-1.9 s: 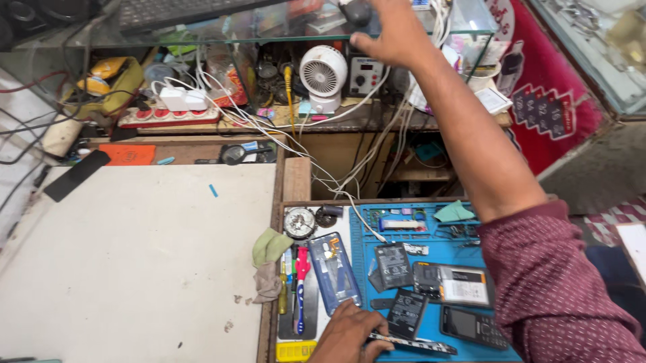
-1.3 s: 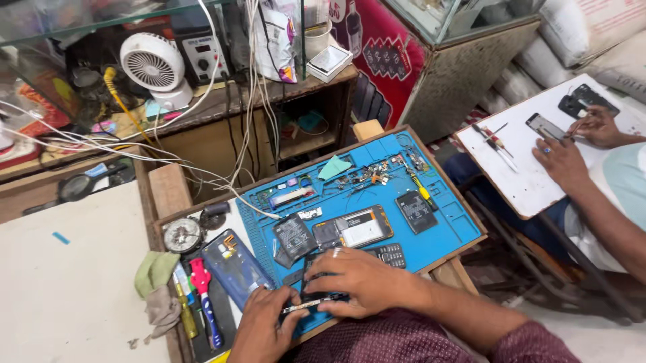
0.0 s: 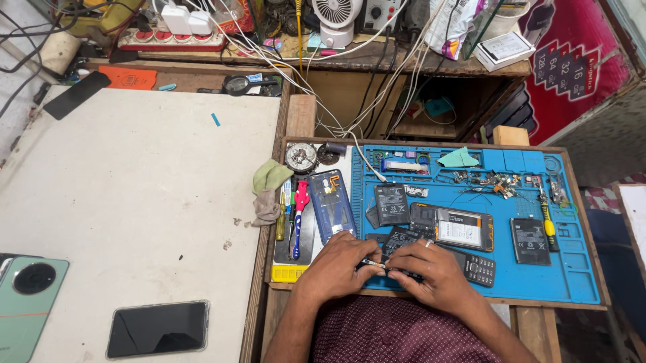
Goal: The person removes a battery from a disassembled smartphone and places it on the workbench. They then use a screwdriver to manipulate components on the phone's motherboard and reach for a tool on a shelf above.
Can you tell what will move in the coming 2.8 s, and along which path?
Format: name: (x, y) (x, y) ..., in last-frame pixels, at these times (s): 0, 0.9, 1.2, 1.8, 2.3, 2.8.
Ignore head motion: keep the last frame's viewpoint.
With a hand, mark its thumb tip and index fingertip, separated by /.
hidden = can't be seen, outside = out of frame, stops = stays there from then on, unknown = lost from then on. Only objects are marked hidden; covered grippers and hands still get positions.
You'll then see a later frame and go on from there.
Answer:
disassembled smartphone body: (386, 267) (385, 268) (385, 268) (394, 274) (407, 284) (412, 286)
left hand: (380, 272)/(374, 260) (381, 273)/(374, 262) (382, 273)/(375, 261) (383, 281)/(375, 268) (386, 286)/(379, 271) (387, 290)/(385, 274)
right hand: (391, 277)/(391, 266) (396, 281)/(390, 270) (398, 280)/(391, 269) (414, 277)/(407, 262) (445, 249)/(438, 240) (522, 218)/(519, 204)

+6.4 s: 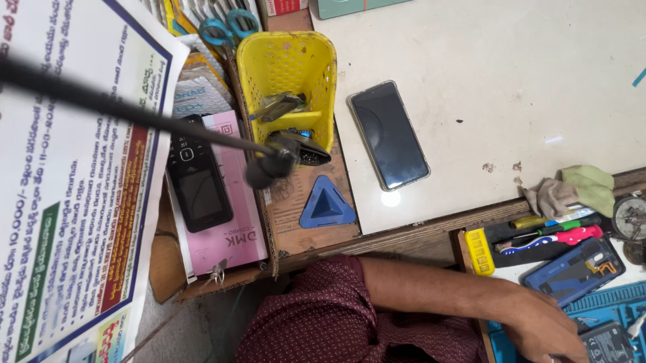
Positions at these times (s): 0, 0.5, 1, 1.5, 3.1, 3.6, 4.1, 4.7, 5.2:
disassembled smartphone body: hidden outside outside (517, 350) (526, 348) outside outside outside outside
left hand: outside outside/(572, 355) (562, 343)/(569, 329) (506, 329)/(521, 323) (518, 326)/(535, 321) (529, 355)/(542, 352) (529, 362)/(537, 346) (509, 347)/(527, 341) (511, 352)/(521, 338)

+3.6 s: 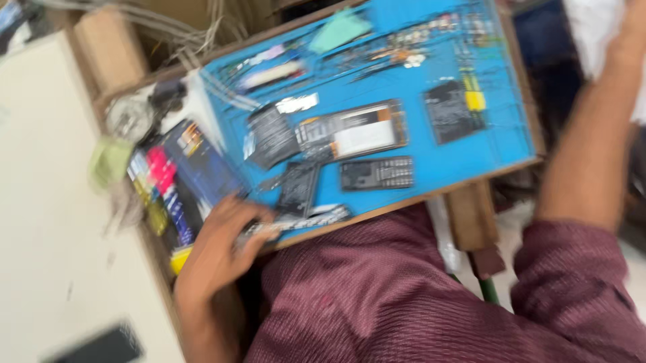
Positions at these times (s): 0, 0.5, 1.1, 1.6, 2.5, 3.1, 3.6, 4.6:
disassembled smartphone body: (300, 221) (288, 234) (285, 239) stops
thin metal pry tool: hidden hidden (313, 184) (306, 185) (301, 183) stops
left hand: (269, 235)/(265, 221) (270, 245)/(256, 233) (267, 251)/(256, 237) (270, 251)/(257, 240) (270, 250)/(258, 238) (272, 251)/(259, 238) stops

